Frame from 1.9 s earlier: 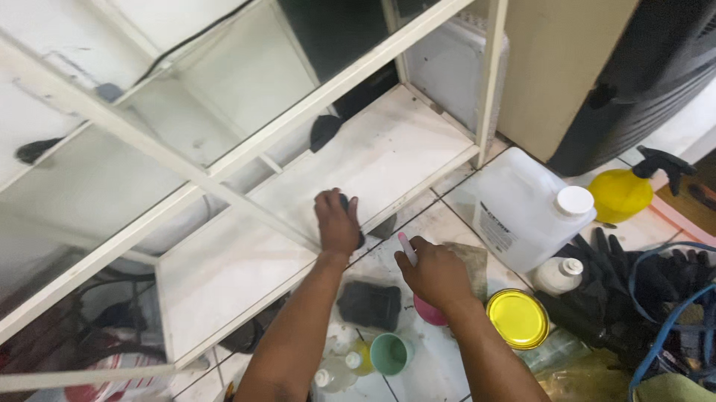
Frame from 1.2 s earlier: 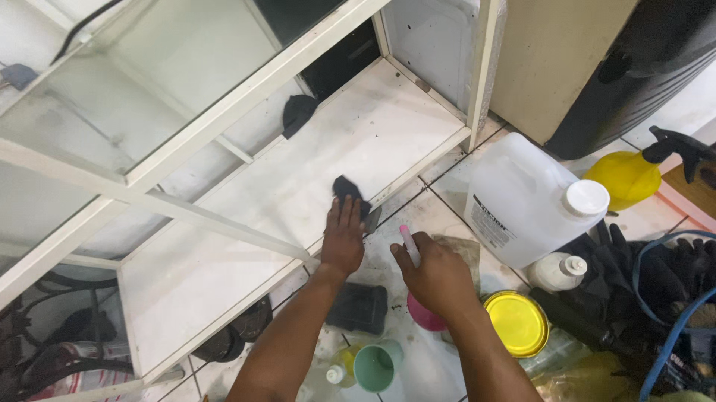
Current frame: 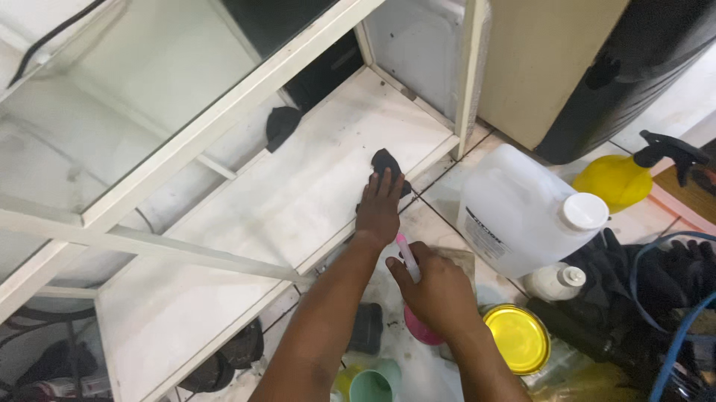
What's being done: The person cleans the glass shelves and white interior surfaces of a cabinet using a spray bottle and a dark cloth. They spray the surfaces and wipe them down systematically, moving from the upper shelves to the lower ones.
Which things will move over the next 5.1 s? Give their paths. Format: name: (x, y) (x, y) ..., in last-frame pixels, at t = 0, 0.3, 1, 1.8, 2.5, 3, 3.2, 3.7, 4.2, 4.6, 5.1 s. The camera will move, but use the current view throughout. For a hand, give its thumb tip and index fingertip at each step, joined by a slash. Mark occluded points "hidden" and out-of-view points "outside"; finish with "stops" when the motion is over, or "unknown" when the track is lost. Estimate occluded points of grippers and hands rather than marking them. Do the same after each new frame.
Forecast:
dark cleaning cloth: (387, 173) (416, 151) (399, 166) (285, 300) (288, 269) (223, 328) (167, 367) (225, 315) (241, 309) (178, 349) (277, 273)
pink spray bottle: (418, 293) (435, 286) (447, 281) outside outside outside outside outside outside outside outside
left hand: (389, 209)/(401, 176) (417, 189)/(429, 156) (395, 208)/(408, 173) (280, 335)/(287, 304) (307, 306)/(296, 273) (227, 370)/(227, 332) outside/(174, 369) (259, 334)/(237, 314) (257, 346)/(244, 313) (202, 363)/(180, 346) (297, 303)/(284, 275)
right hand: (391, 262)/(408, 265) (412, 252)/(421, 253) (429, 240)/(445, 245) (316, 386)/(342, 383) (286, 381)/(311, 387) outside outside outside outside outside (340, 391)/(351, 368)

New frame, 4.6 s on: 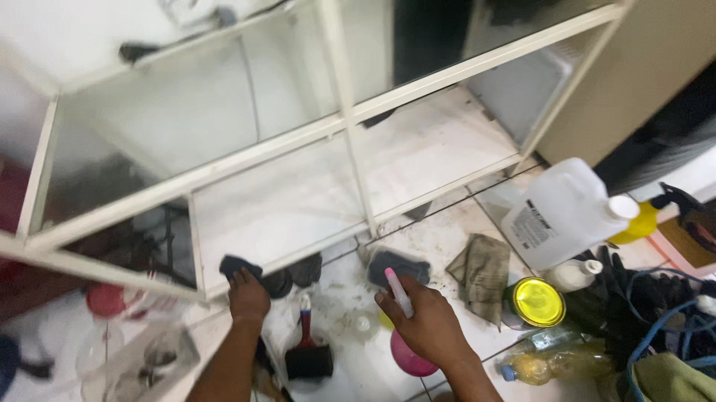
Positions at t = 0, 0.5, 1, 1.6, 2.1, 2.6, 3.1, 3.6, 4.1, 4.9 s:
dark cleaning cloth: (239, 270) (337, 228) (273, 262) (231, 280) (294, 246) (296, 251) (222, 299) (211, 254) (182, 183) (192, 189)
pink spray bottle: (408, 325) (462, 295) (433, 326) (351, 330) (357, 327) (366, 331) (350, 355) (295, 337) (261, 300) (250, 316)
left hand: (256, 287)/(241, 268) (347, 257)/(342, 232) (285, 283)/(271, 260) (247, 303)/(234, 284) (314, 265)/(299, 246) (306, 272)/(301, 251) (228, 309)/(223, 301) (219, 281)/(204, 260) (194, 216)/(195, 189) (185, 221)/(196, 179)
right hand: (379, 296)/(394, 304) (441, 273)/(443, 267) (406, 302)/(413, 295) (325, 300)/(336, 310) (332, 301)/(341, 306) (340, 306)/(349, 314) (317, 332)/(322, 318) (259, 312)/(276, 309) (218, 280)/(240, 259) (197, 278)/(224, 269)

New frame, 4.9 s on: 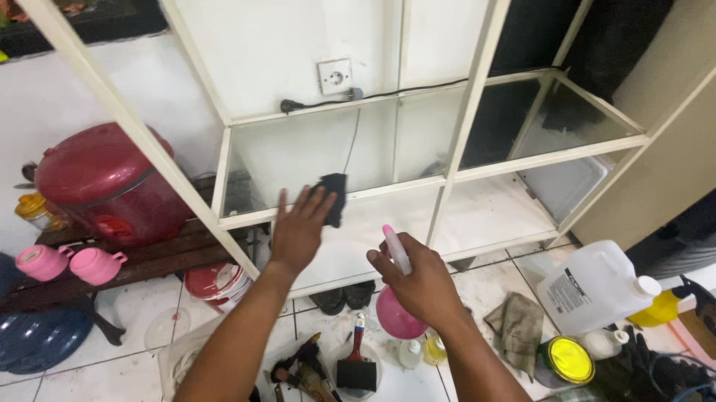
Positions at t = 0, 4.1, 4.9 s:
dark cleaning cloth: (331, 198) (362, 182) (370, 184)
left hand: (318, 219)/(337, 191) (375, 204)/(363, 177) (390, 207)/(373, 181)
right hand: (374, 252)/(381, 253) (412, 324)/(391, 327) (414, 218)/(361, 212)

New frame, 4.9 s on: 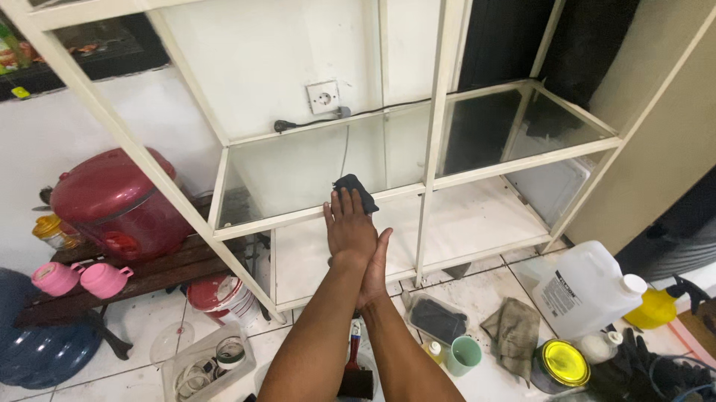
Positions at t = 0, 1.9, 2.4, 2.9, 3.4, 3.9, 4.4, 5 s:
dark cleaning cloth: (354, 193) (411, 181) (397, 186) (415, 184) (415, 190) (420, 192) (451, 193) (471, 175)
pink spray bottle: hidden hidden hidden (433, 388) (518, 246) (506, 227) (513, 229) (546, 237)
left hand: (372, 214)/(357, 191) (421, 198)/(414, 171) (407, 204)/(399, 177) (420, 203)/(417, 176) (416, 213)/(416, 183) (429, 211)/(421, 182) (457, 213)/(448, 182) (487, 158)/(447, 152)

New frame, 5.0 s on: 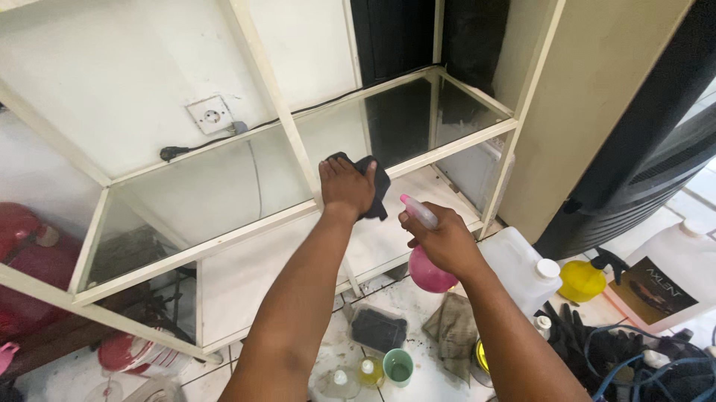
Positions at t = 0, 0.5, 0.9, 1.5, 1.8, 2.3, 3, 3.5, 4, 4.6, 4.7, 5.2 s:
dark cleaning cloth: (367, 183) (363, 203) (376, 170) (323, 213) (273, 76) (329, 196) (318, 177) (286, 75) (330, 195) (329, 252) (317, 247) (233, 224)
pink spray bottle: (427, 247) (430, 256) (439, 251) (400, 293) (397, 285) (405, 292) (392, 285) (390, 282) (389, 294) (376, 322) (375, 323) (359, 303)
left hand: (376, 164)/(341, 162) (376, 195)/(339, 182) (396, 182)/(378, 157) (312, 209)/(327, 195) (231, 68)/(257, 44) (315, 210)/(328, 194) (300, 182)/(314, 165) (243, 98)/(263, 55) (312, 206)/(324, 190) (314, 253)/(310, 237) (303, 251)/(294, 235) (228, 228)/(214, 210)
right hand: (402, 218)/(402, 223) (403, 227)/(403, 231) (412, 225)/(411, 227) (365, 265)/(368, 266) (360, 255)/(370, 264) (369, 262)/(372, 263) (360, 262)/(362, 262) (354, 255)/(361, 261) (358, 273)/(357, 267) (358, 304)/(353, 288) (355, 302)/(351, 291) (340, 281)/(339, 275)

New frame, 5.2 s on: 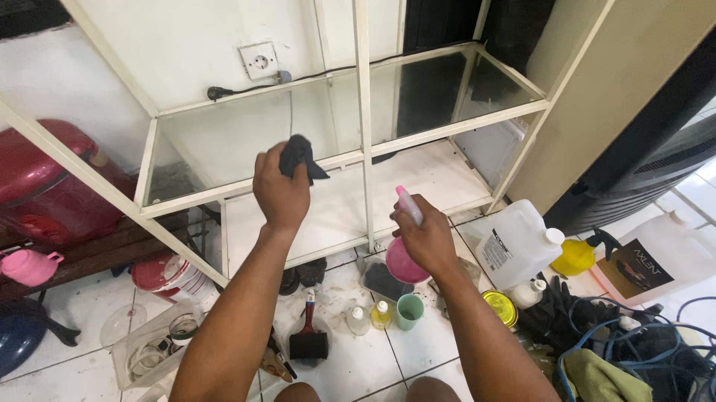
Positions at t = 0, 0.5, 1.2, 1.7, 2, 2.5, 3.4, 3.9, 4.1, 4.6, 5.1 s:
dark cleaning cloth: (300, 159) (360, 110) (360, 86) (358, 137) (359, 10) (367, 140) (355, 33) (359, 6) (369, 14) (370, 19) outside
pink spray bottle: (408, 238) (417, 254) (413, 250) (407, 255) (414, 252) (411, 250) (430, 100) (429, 79) (424, 91) (415, 127) (435, 77)
left hand: (295, 162)/(285, 144) (352, 131)/(366, 106) (348, 108)/(366, 77) (353, 158)/(374, 139) (345, 44)/outside (360, 152)/(374, 132) (340, 50)/(366, 8) (350, 19)/outside (354, 30)/outside (352, 46)/outside outside
right hand: (395, 217)/(391, 214) (409, 237)/(401, 226) (403, 234)/(404, 221) (397, 241)/(397, 229) (403, 237)/(404, 227) (401, 236)/(399, 221) (415, 87)/(407, 73) (409, 75)/(400, 68) (407, 89)/(398, 78) (404, 123)/(391, 111) (432, 51)/(417, 18)

